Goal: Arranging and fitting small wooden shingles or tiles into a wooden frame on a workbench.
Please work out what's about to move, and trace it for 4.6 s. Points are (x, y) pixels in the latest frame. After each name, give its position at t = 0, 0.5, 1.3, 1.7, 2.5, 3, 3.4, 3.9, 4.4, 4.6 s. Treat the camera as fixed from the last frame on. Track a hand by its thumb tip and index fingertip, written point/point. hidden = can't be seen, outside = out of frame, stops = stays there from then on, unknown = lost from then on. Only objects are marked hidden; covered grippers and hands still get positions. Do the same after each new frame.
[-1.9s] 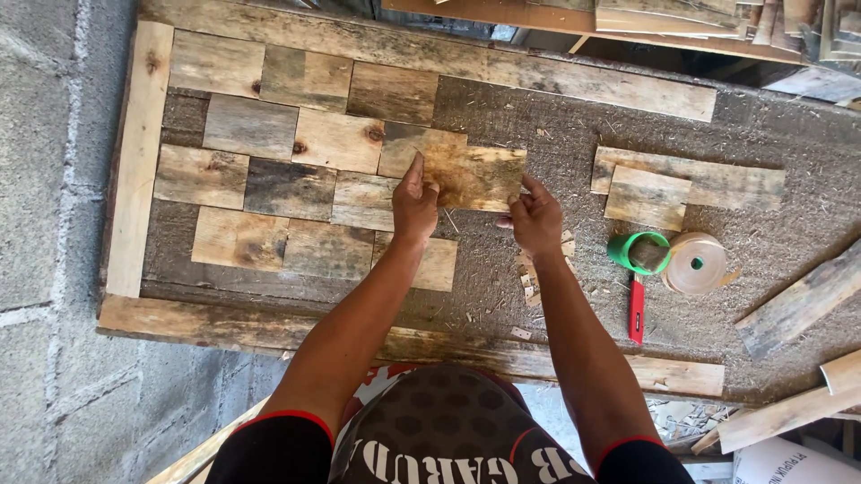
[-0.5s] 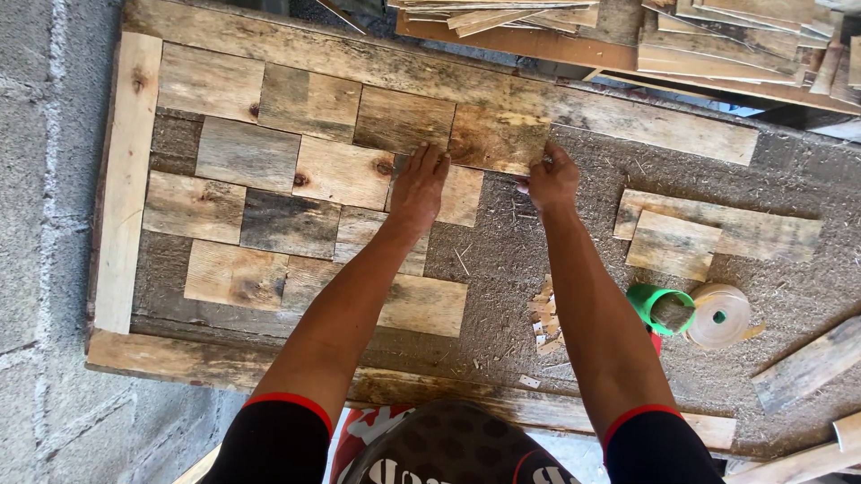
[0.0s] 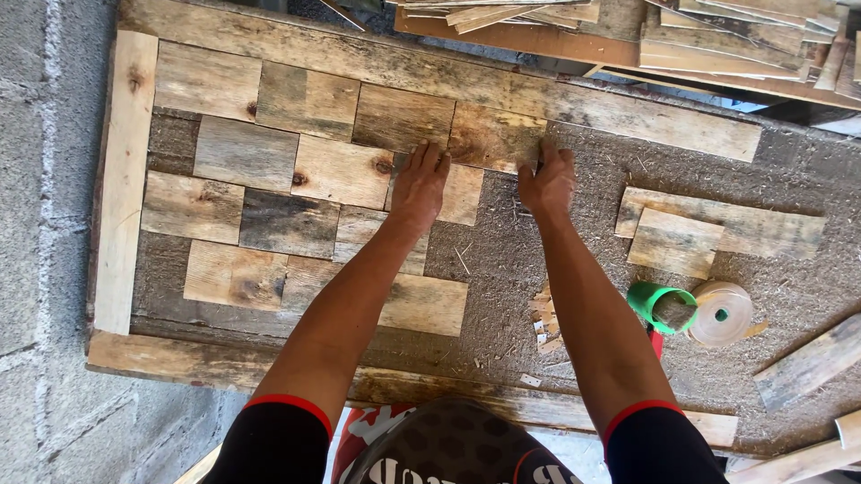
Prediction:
wooden tile with a dark streak: (674, 243) (674, 243) (674, 243) (674, 243) (679, 228) (682, 231) (729, 230) (554, 289) (497, 257) (504, 249)
left hand: (427, 177)/(443, 152) (425, 175)/(444, 152) (423, 187)/(441, 152) (444, 290)/(442, 262) (466, 381)/(470, 362) (464, 378)/(467, 361) (479, 363)/(477, 343) (478, 271)/(472, 253) (447, 268)/(440, 254) (428, 275)/(426, 261)
right hand: (521, 167)/(543, 144) (518, 170)/(544, 142) (561, 214)/(577, 192) (606, 346)/(610, 329) (671, 232)/(746, 221) (676, 242)/(758, 235) (783, 225)/(784, 227) (597, 308)/(593, 317) (545, 274)/(545, 264) (552, 261)/(552, 255)

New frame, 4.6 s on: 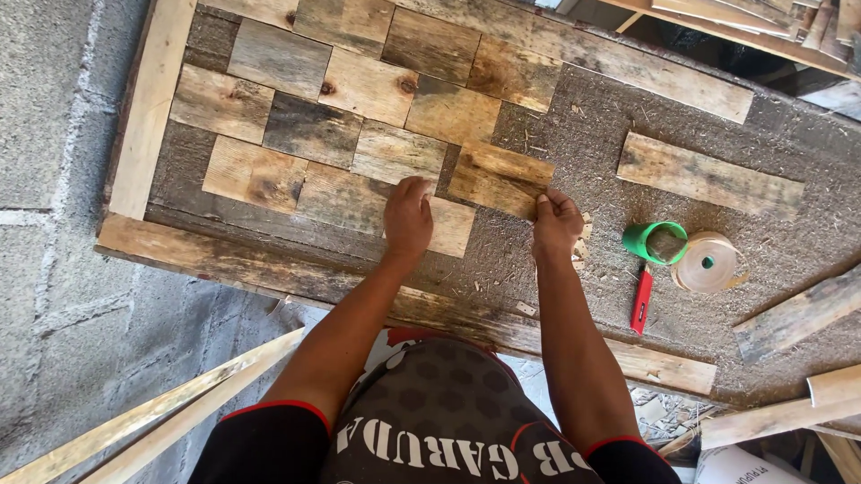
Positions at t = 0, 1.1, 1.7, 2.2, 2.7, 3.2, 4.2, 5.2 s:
left hand: (425, 196)/(425, 183) (414, 213)/(433, 189) (411, 210)/(433, 189) (415, 209)/(436, 187) (423, 204)/(434, 188) (427, 207)/(433, 187) (479, 252)/(468, 215) (452, 307)/(446, 267)
right hand: (543, 196)/(543, 192) (524, 194)/(527, 189) (519, 197)/(525, 191) (517, 197)/(528, 189) (521, 206)/(534, 195) (518, 244)/(524, 230) (525, 285)/(529, 272) (599, 281)/(599, 270)

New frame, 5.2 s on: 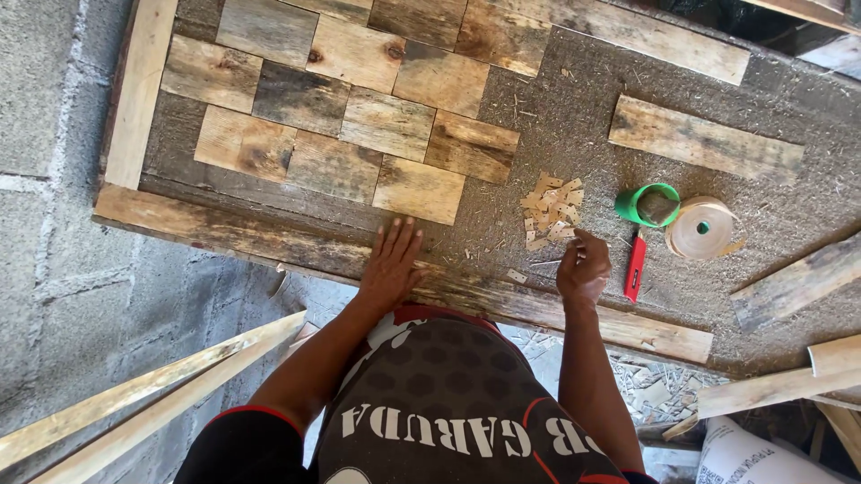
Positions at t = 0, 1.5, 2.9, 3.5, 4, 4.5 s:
green cup with a sponge: (650, 204) (650, 204) (650, 204) (650, 204) (633, 188) (563, 144)
small strip of brown paper tape: (517, 276) hidden (456, 254) (467, 227) (410, 229) (411, 230)
left hand: (427, 271)/(420, 230) (378, 316)/(360, 270) (448, 274)/(447, 267) (459, 243)/(460, 240) (403, 234)/(405, 234) (402, 231)/(402, 231)
right hand: (575, 243)/(576, 231) (502, 277)/(505, 273) (452, 276)/(457, 273) (523, 245)/(532, 237) (620, 209)/(659, 166) (553, 168)/(585, 117)

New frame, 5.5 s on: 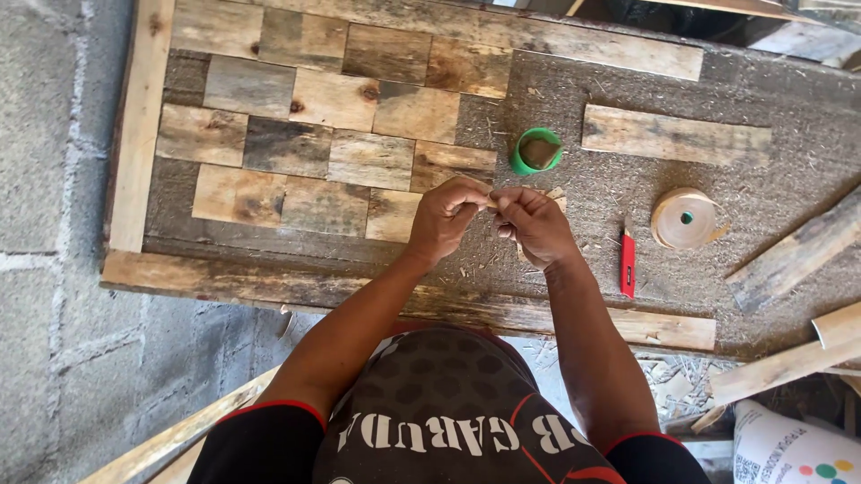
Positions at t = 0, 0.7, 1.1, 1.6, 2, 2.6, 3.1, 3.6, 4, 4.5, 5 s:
small strip of brown paper tape: (492, 200) (515, 185) (539, 161) (535, 161) (536, 159) (536, 163) (531, 162) (472, 185) (446, 183) (413, 191) (413, 192)
left hand: (479, 204)/(485, 200) (514, 179)/(513, 174) (536, 158)/(535, 149) (533, 152)/(488, 147) (525, 147)/(485, 146) (529, 157)/(516, 133) (523, 157)/(510, 133) (467, 182)/(449, 169) (413, 217)/(404, 205) (402, 237)/(402, 220) (400, 238)/(403, 219)
right hand: (506, 197)/(494, 199) (527, 190)/(523, 188) (540, 166)/(543, 162) (537, 158)/(556, 155) (552, 158)/(569, 153) (550, 157)/(569, 144) (545, 158)/(562, 153) (484, 179)/(485, 180) (443, 181)/(446, 182) (413, 186)/(413, 182) (409, 188)/(414, 186)

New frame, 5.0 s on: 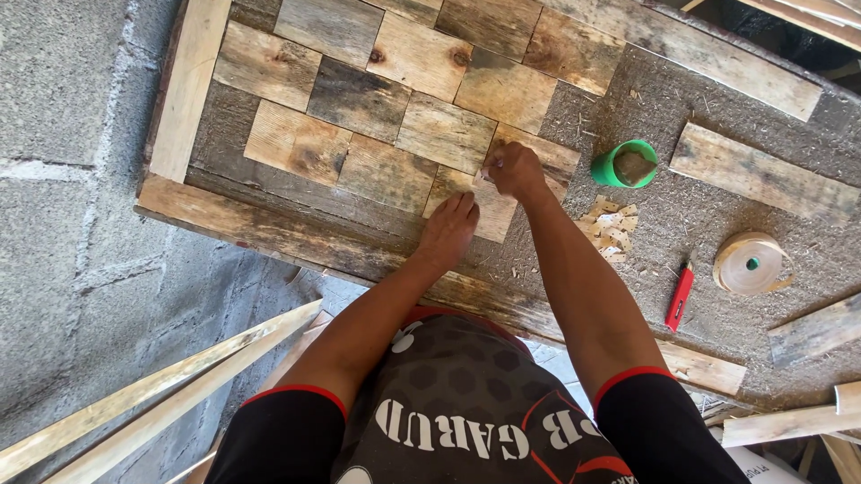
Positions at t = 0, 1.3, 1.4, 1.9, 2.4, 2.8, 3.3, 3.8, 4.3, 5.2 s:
left hand: (463, 225)/(470, 206) (468, 220)/(477, 190) (467, 219)/(476, 191) (464, 221)/(474, 192) (459, 223)/(470, 193) (458, 221)/(469, 196) (463, 213)/(471, 184) (480, 215)/(480, 182) (548, 249)/(551, 215) (622, 198)/(620, 196)
right hand: (483, 173)/(488, 172) (481, 168)/(488, 165) (482, 167)/(489, 164) (476, 158)/(493, 158) (473, 174)/(493, 149) (495, 189)/(505, 164) (607, 286)/(603, 265) (598, 289)/(606, 278) (593, 267)/(595, 264) (631, 207)/(629, 200)

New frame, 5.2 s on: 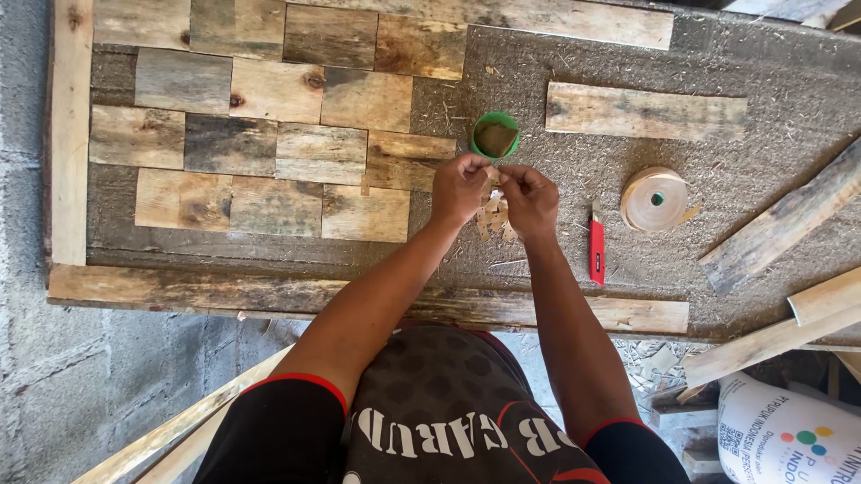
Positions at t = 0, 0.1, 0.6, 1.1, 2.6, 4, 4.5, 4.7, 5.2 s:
small strip of brown paper tape: (492, 173) (491, 157) (495, 142) (502, 146) (440, 165) (316, 189) stops
left hand: (492, 170)/(490, 168) (489, 154)/(490, 150) (498, 139)/(452, 131) (480, 129)/(451, 122) (428, 166)/(406, 151) (315, 237)/(303, 213) (322, 238)/(311, 215) stops
right hand: (505, 176)/(502, 170) (503, 158)/(502, 152) (506, 149)/(524, 138) (520, 150)/(539, 135) (446, 164)/(446, 166) (318, 180)/(322, 179) (317, 179)/(320, 177) (316, 178)/(321, 176) (315, 177)/(321, 168)

